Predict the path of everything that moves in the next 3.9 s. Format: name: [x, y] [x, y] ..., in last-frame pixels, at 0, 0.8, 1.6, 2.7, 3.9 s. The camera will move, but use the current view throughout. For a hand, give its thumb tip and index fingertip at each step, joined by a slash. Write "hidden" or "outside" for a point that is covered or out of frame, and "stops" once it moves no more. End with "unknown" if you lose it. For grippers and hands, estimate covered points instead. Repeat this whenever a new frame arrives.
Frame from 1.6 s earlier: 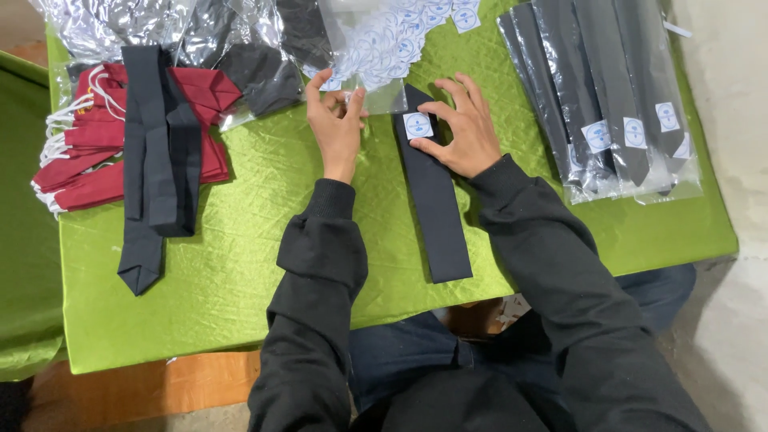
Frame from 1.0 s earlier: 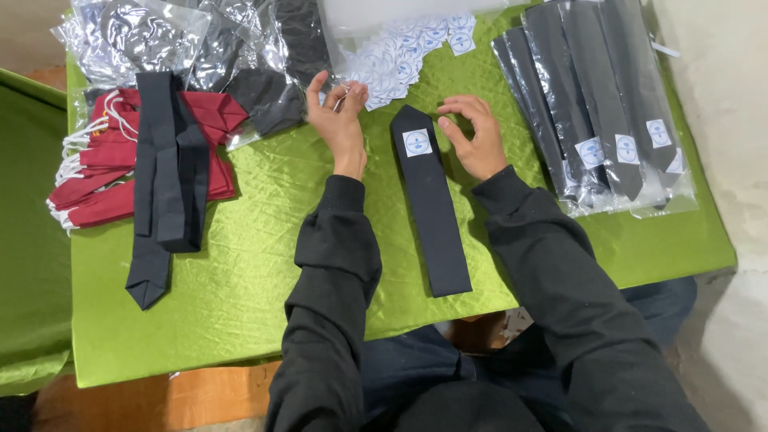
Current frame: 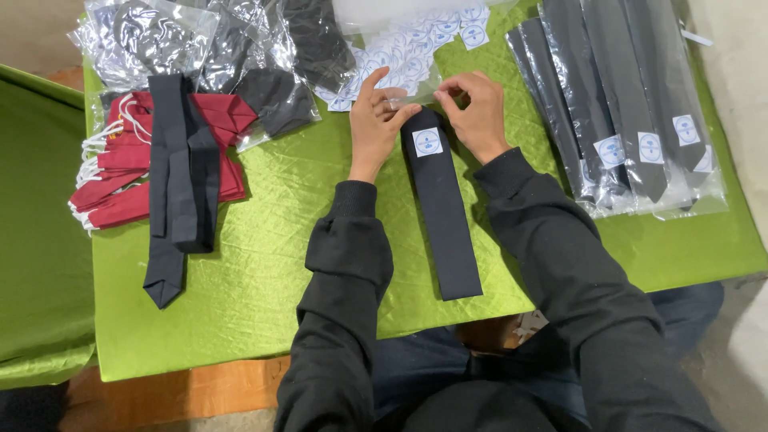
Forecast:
clear plastic sleeve: [394, 48] [382, 33] [381, 41] [401, 40] [408, 62]
left hand: [415, 104]/[389, 68] [387, 97]/[365, 70] [390, 93]/[375, 71] [391, 108]/[379, 80] [404, 126]/[400, 92]
right hand: [437, 91]/[439, 94] [426, 132]/[437, 126] [423, 132]/[437, 111] [425, 132]/[447, 86] [431, 112]/[461, 71]

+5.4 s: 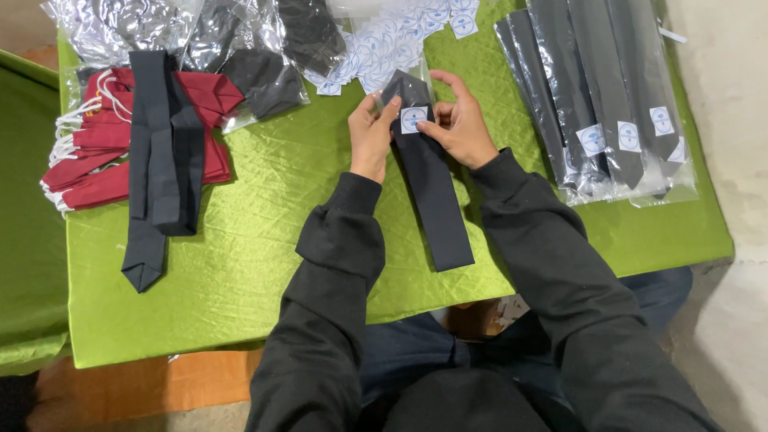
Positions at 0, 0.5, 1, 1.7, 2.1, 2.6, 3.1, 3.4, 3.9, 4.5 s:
folded dark necktie: [431, 175] [430, 169] [424, 156] [423, 158] [423, 158] [422, 158] [424, 158] [422, 159] [419, 155] [410, 129]
white label with blue logo: [414, 120] [415, 113] [410, 100] [409, 102] [407, 102] [400, 98] [406, 102] [403, 103] [399, 98] [392, 68]
clear plastic sleeve: [390, 34] [402, 38] [394, 37] [390, 43] [389, 46] [391, 48] stops
left hand: [398, 98]/[385, 87] [404, 96]/[402, 86] [395, 99]/[383, 90] [383, 93]/[379, 83] [377, 92]/[374, 81] [379, 89]/[372, 82] [381, 87]/[392, 99] [394, 96]/[368, 86] [394, 92]/[388, 75] [394, 95]/[392, 81]
right hand: [418, 122]/[427, 74] [420, 116]/[442, 61] [418, 119]/[443, 60] [414, 117]/[413, 99] [412, 119]/[422, 115] [410, 120]/[411, 101] [418, 111]/[412, 98] [435, 119]/[433, 109] [411, 129]/[428, 66] [406, 130]/[432, 63]

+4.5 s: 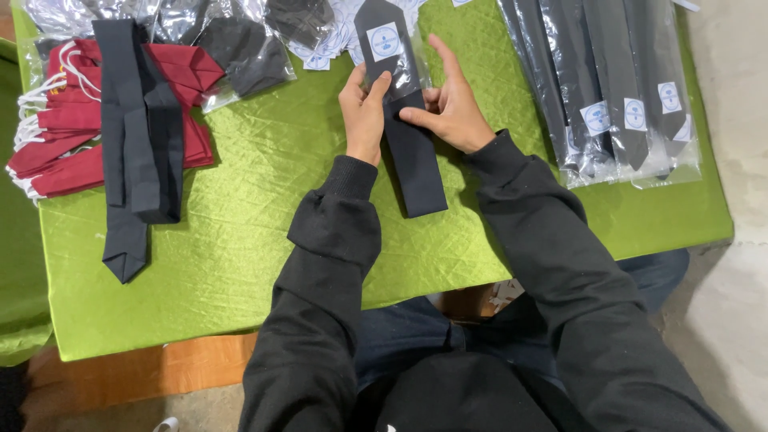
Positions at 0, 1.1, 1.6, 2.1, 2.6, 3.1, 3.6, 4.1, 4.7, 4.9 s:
folded dark necktie: [404, 108] [389, 62] [387, 43] [386, 37] [385, 23] [387, 25] [402, 114] stops
white label with blue logo: [384, 41] [375, 8] hidden hidden hidden hidden [463, 100] [463, 97] stops
clear plastic sleeve: [385, 22] [379, 23] [382, 23] [385, 25] [386, 25] [388, 25] [405, 114] [404, 113] [407, 109] [409, 107]
left hand: [387, 71]/[384, 55] [377, 72]/[373, 57] [381, 72]/[371, 56] [385, 72]/[377, 54] [391, 73]/[386, 56] [401, 79]/[398, 64] [278, 104]/[244, 82] [313, 116]/[292, 89] [370, 121]/[357, 86] [371, 130]/[358, 95]
right hand: [400, 110]/[428, 35] [401, 124]/[414, 45] [404, 117]/[420, 45] [404, 118]/[417, 49] [408, 104]/[422, 44] [411, 97]/[419, 82] [469, 53]/[464, 63] [474, 53]/[469, 58] [391, 108]/[385, 79] [369, 129]/[357, 95]

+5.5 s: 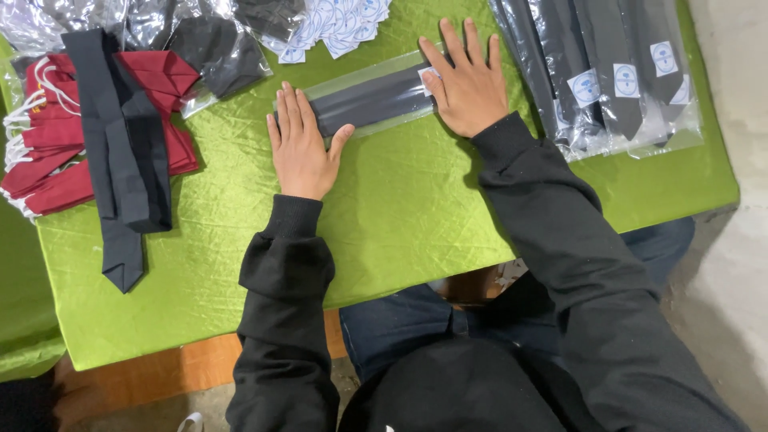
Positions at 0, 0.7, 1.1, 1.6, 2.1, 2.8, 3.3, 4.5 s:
folded dark necktie: [374, 101] [357, 96] [370, 102] [374, 117] [374, 121] [353, 87] [361, 97] [362, 102]
white label with blue logo: [430, 80] [405, 74] [426, 78] [431, 103] [431, 105] hidden hidden hidden
clear plastic sleeve: [379, 98] [362, 93] [373, 100] [376, 115] [375, 117] [360, 87] [365, 97] [364, 94]
left hand: [350, 127]/[297, 90] [273, 115]/[243, 102] [279, 121]/[248, 93] [270, 102]/[262, 90] [271, 117]/[274, 119] [220, 112]/[233, 121] [265, 110]/[263, 109] [254, 112]/[245, 102]
right hand: [426, 74]/[425, 38] [444, 65]/[439, 42] [441, 68]/[438, 42] [447, 72]/[455, 73] [453, 68]/[463, 73] [493, 33]/[489, 66] [457, 53]/[463, 63] [462, 50]/[476, 6]

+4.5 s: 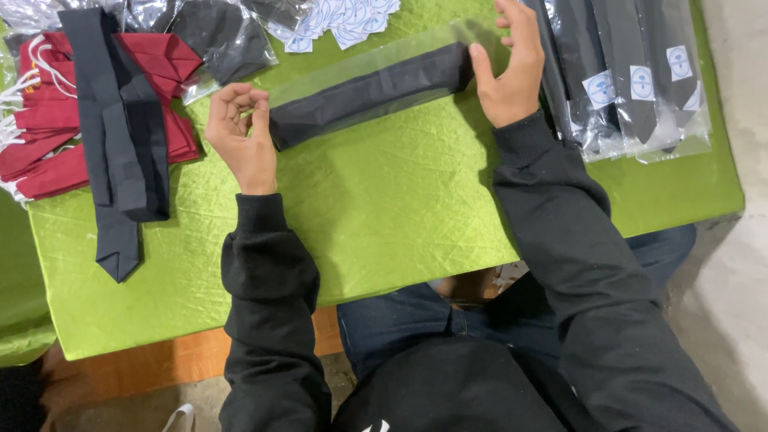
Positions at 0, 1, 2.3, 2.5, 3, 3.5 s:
left hand: [260, 100]/[251, 90] [336, 109]/[306, 77] [376, 129]/[346, 79] [375, 129]/[345, 78] [258, 104]/[235, 96] [266, 107]/[250, 97]
right hand: [477, 45]/outside [446, 60]/[438, 37] [375, 89]/[377, 47] [399, 79]/[405, 36] [459, 38]/[446, 21] [500, 20]/[472, 14]

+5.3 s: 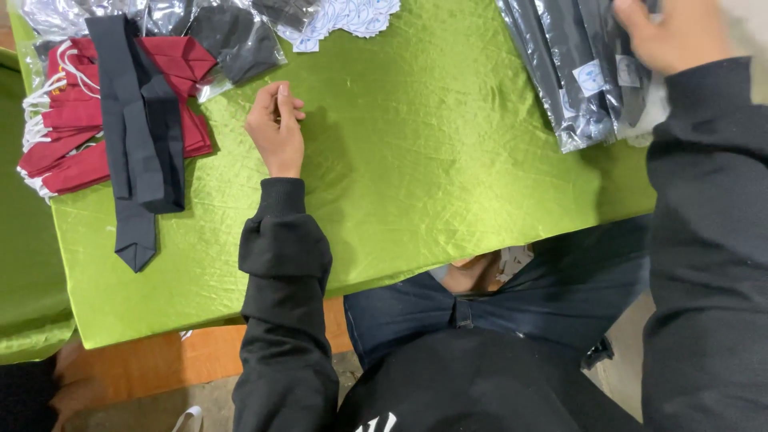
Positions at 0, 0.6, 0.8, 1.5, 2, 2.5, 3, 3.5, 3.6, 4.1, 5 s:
folded dark necktie: [652, 60] [642, 29] [632, 4] stops
clear plastic sleeve: [654, 62] [645, 33] [635, 7] stops
long loose dark necktie: [139, 134] [139, 134] [139, 134] [138, 137] [137, 139] [282, 105] [303, 97] [301, 96] [301, 98] [297, 78] [265, 89]
left hand: [281, 88]/[292, 87] [287, 93]/[295, 91] [267, 91]/[277, 89] [188, 108]/[160, 115] [140, 138]/[114, 125] [380, 100]/[378, 92] [317, 79]/[339, 96] [112, 161]/[115, 151] [109, 154]/[114, 166] [283, 98]/[296, 104] [287, 88]/[246, 67]
right hand: [598, 18]/[604, 4] [588, 33]/[600, 7] [567, 21]/[571, 0] [413, 92]/[413, 75] [414, 91]/[413, 74] [381, 78]/[357, 85] [377, 131]/[373, 145] [468, 36]/[458, 16] [477, 25]/[461, 6] [440, 64]/[420, 34] [441, 69]/[434, 56]

